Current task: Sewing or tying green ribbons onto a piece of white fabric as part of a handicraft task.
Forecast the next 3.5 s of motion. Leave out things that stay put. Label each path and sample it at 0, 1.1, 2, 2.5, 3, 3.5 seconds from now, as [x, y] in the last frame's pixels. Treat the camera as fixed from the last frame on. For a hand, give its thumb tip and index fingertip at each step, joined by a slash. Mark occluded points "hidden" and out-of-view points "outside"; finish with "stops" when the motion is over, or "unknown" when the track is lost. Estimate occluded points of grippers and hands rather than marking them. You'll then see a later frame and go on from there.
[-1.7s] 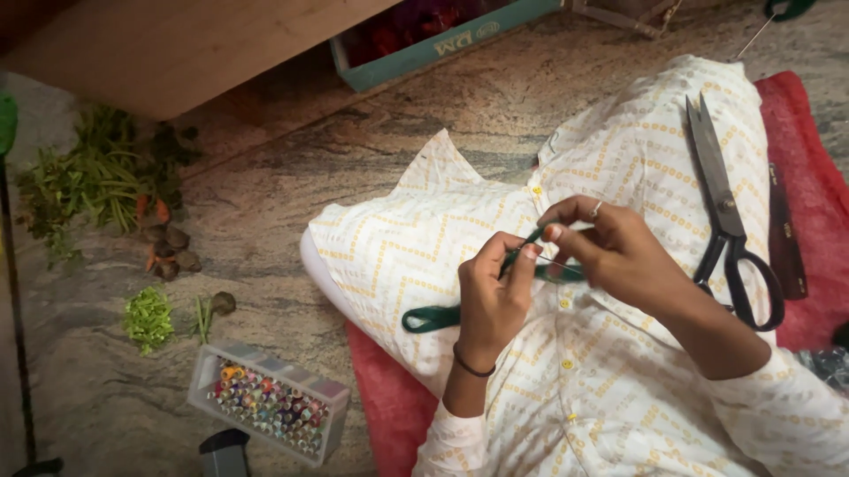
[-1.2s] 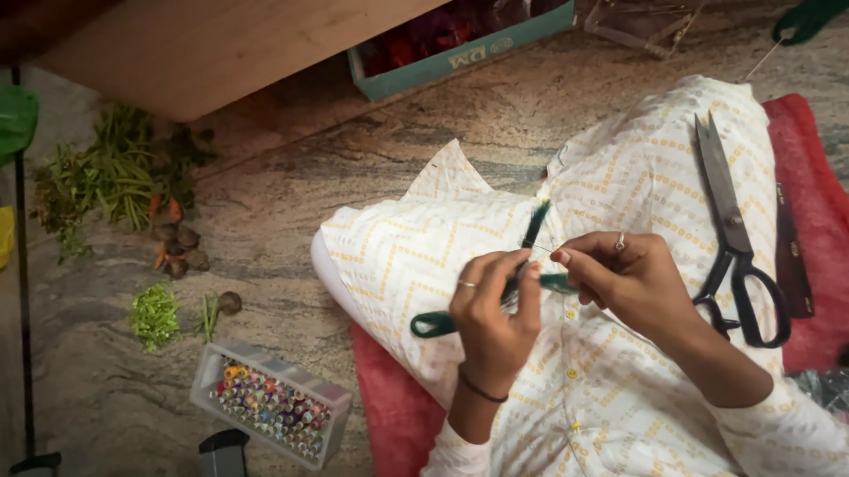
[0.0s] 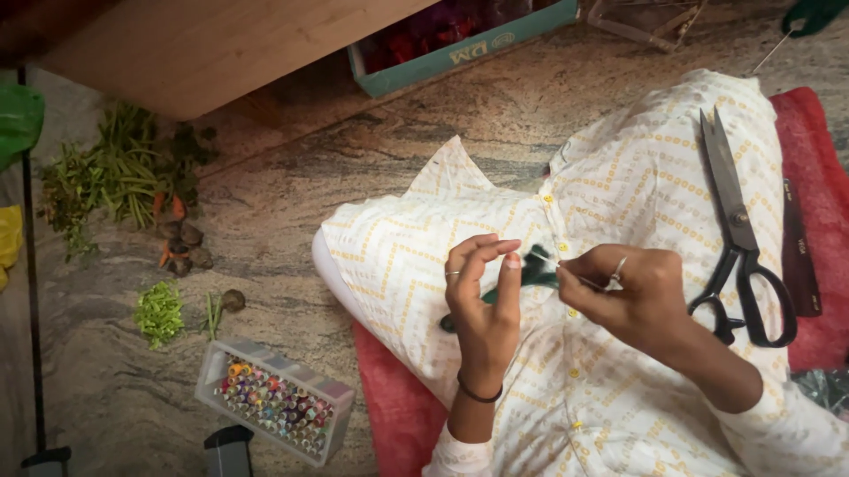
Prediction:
green thread bundle: [528, 272] [510, 283] [591, 268] [549, 346] [530, 368] [512, 369]
sewing needle: [553, 264] [545, 277] [587, 300] [538, 412] [495, 456] [491, 463]
left hand: [512, 261]/[512, 249] [528, 280]/[520, 277] [538, 300]/[533, 294] [566, 284]/[568, 277] [559, 281]/[561, 275] [544, 279]/[547, 274]
right hand: [564, 275]/[573, 272] [553, 288]/[553, 277] [611, 336]/[622, 301] [569, 420]/[570, 415] [578, 441]/[549, 452] [569, 438]/[540, 451]

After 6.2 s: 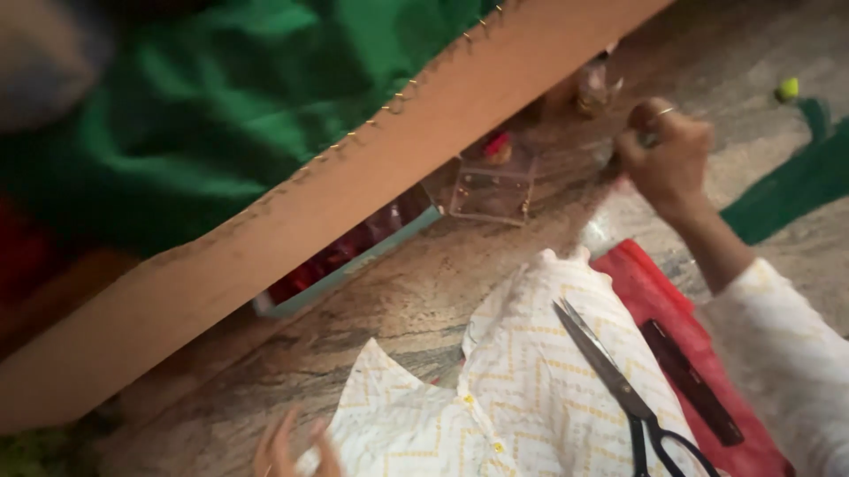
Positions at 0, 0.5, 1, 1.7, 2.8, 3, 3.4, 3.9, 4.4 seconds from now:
green thread bundle: [621, 162] [569, 256] [529, 359] outside [367, 416] [436, 380] [494, 390] [485, 393] [509, 409]
sewing needle: hidden [560, 220] [482, 334] hidden hidden [526, 441] stops
large black-handled scissors: [634, 404] [634, 404] [634, 404] [634, 404] [634, 404] [634, 404] [641, 395] outside outside
left hand: [331, 452]/[316, 437] [545, 364]/[523, 298] [449, 458]/[446, 442] [106, 476]/outside outside outside [410, 437]/[411, 444] [396, 449]/[398, 457] [475, 464]/[473, 470]
right hand: [626, 129]/[633, 123] [582, 264]/[561, 240] [483, 388]/[472, 364] [531, 446]/[525, 442] [553, 394]/[544, 386] [622, 328]/[621, 325] [625, 392]/[641, 347] outside/[644, 430] outside/[553, 452]

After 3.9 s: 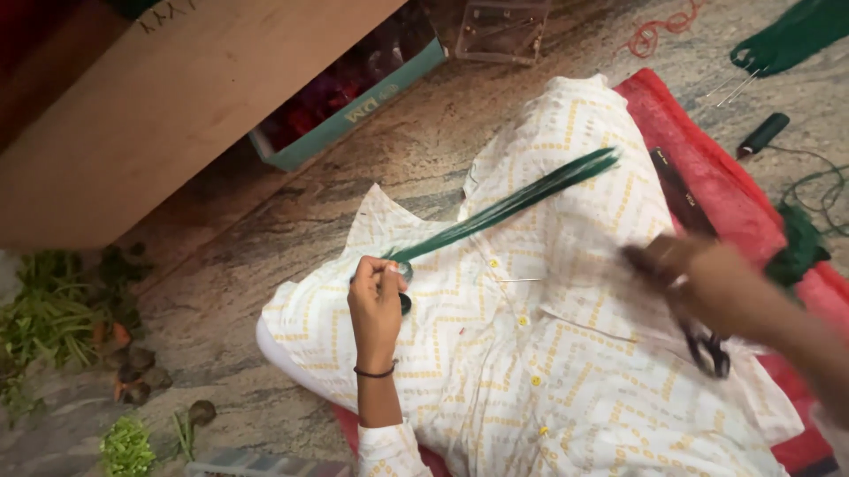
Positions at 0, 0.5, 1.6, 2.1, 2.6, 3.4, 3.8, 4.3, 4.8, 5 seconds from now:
green thread bundle: [478, 223] [498, 223] [493, 210] [484, 219] [487, 221] [497, 216] [494, 215] [486, 232] [364, 328] [349, 345]
large black-handled scissors: [683, 311] [598, 328] stops
dark brown comb: [682, 199] [682, 199] hidden [649, 100] [612, 140] [653, 98] [610, 141] hidden hidden hidden
left hand: [393, 264]/[395, 272] [460, 256]/[459, 263] [442, 256]/[443, 264] [438, 261]/[438, 272] [442, 264]/[443, 272] [435, 267]/[437, 272] [432, 268]/[434, 274] [445, 266]/[440, 278] [290, 335]/[278, 333] [252, 374]/[240, 376]
right hand: [659, 291]/[625, 249] [541, 291]/[533, 247] [631, 154]/[623, 132] [655, 122]/[656, 126] [635, 150]/[640, 152] [670, 126]/[675, 122] [634, 163]/[638, 152] [575, 168]/[562, 146] [483, 277]/[476, 277] [506, 258]/[498, 259]

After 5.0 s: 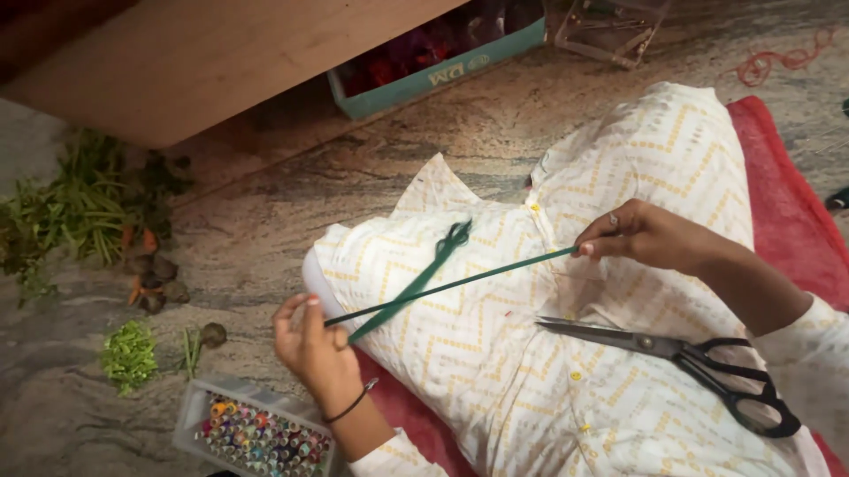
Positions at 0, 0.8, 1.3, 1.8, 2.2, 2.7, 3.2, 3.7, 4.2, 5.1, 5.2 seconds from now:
green thread bundle: [411, 297] [390, 326] [376, 315] [377, 316] [377, 312] [377, 308] [378, 309] [378, 311] [378, 317] [389, 327] [391, 328]
sewing needle: hidden hidden [563, 272] [564, 249] [596, 255] [575, 260] [576, 264] [538, 263] [545, 289] [538, 284] [539, 280]
left hand: [311, 299]/[300, 299] [559, 280]/[545, 265] [544, 288]/[537, 277] [502, 268]/[503, 267] [504, 265]/[507, 264] [520, 270]/[522, 266] [525, 273]/[526, 268] [511, 268]/[515, 269] [512, 264]/[519, 264] [557, 279]/[529, 271] [562, 274]/[526, 263]
right hand: [588, 252]/[577, 252] [559, 282]/[550, 275] [568, 269]/[564, 267] [572, 260]/[574, 256] [580, 262]/[581, 257] [552, 263]/[556, 259] [559, 264]/[558, 266] [550, 263]/[547, 265] [530, 269]/[524, 252] [552, 260]/[545, 270] [555, 257]/[549, 266]

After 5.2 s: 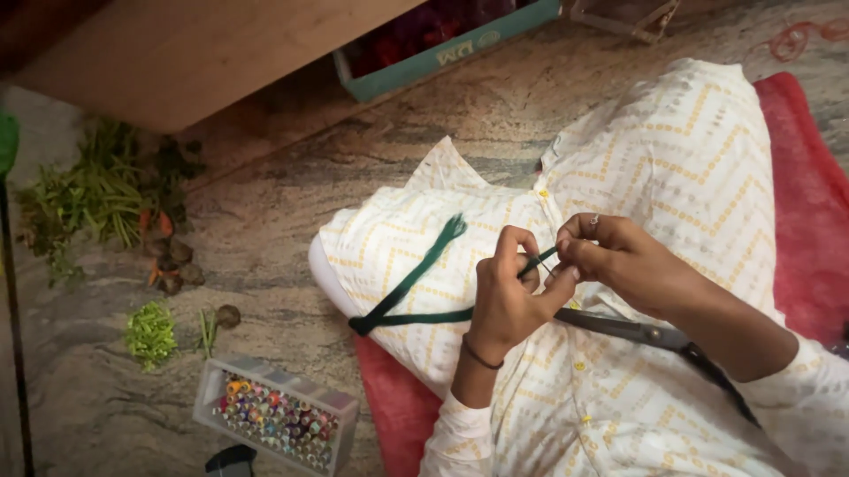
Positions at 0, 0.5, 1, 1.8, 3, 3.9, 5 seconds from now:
green thread bundle: [394, 319] [404, 319] [622, 191] [626, 196] [657, 224] [648, 199] [480, 243]
sewing needle: [548, 270] [644, 217] [745, 160] [623, 225] [548, 279] hidden hidden
left hand: [572, 267]/[534, 255] [556, 218]/[567, 220] [490, 245]/[495, 229] [655, 214]/[643, 200] [568, 241]/[565, 247] [562, 248]/[561, 249] [426, 222]/[418, 220]
right hand: [565, 248]/[558, 256] [579, 268]/[574, 288] [778, 168]/[784, 175] [679, 244]/[690, 235] [845, 205]/[836, 204] [734, 195]/[735, 213] [493, 229]/[476, 189]

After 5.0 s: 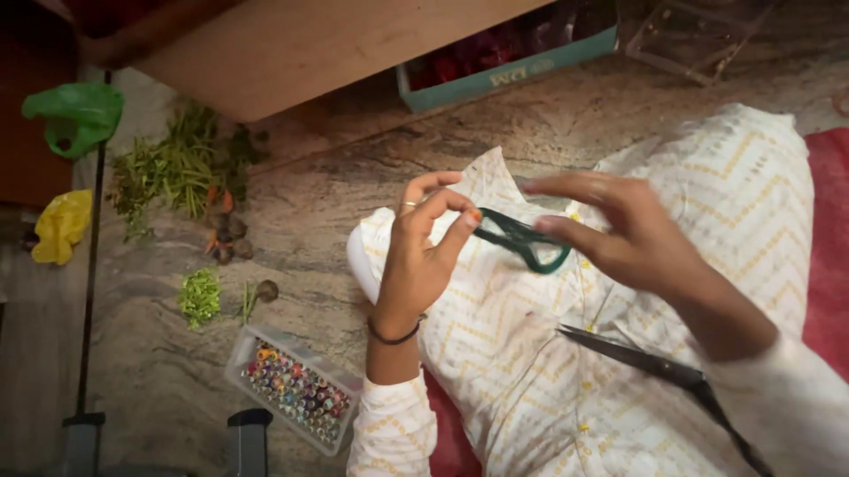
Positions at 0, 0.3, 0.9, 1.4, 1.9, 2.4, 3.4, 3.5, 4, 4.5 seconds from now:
green thread bundle: [524, 241] [523, 257] [688, 147] [668, 220] [608, 228] [618, 231] [722, 211] [593, 227] [618, 224] [617, 230]
left hand: [476, 215]/[469, 213] [471, 193]/[473, 196] [628, 259]/[636, 250] [596, 231]/[593, 240] [458, 217]/[450, 218] [411, 231]/[407, 230] [560, 189]/[546, 175] [490, 176]/[485, 164] [450, 224]/[455, 220] [455, 237]/[456, 229]
right hand: [539, 229]/[526, 191] [521, 211]/[506, 201] [782, 46]/[790, 52] [700, 198]/[691, 164] [787, 228]/[769, 227] outside [595, 243]/[571, 224] [646, 238]/[629, 243] outside [845, 282]/outside

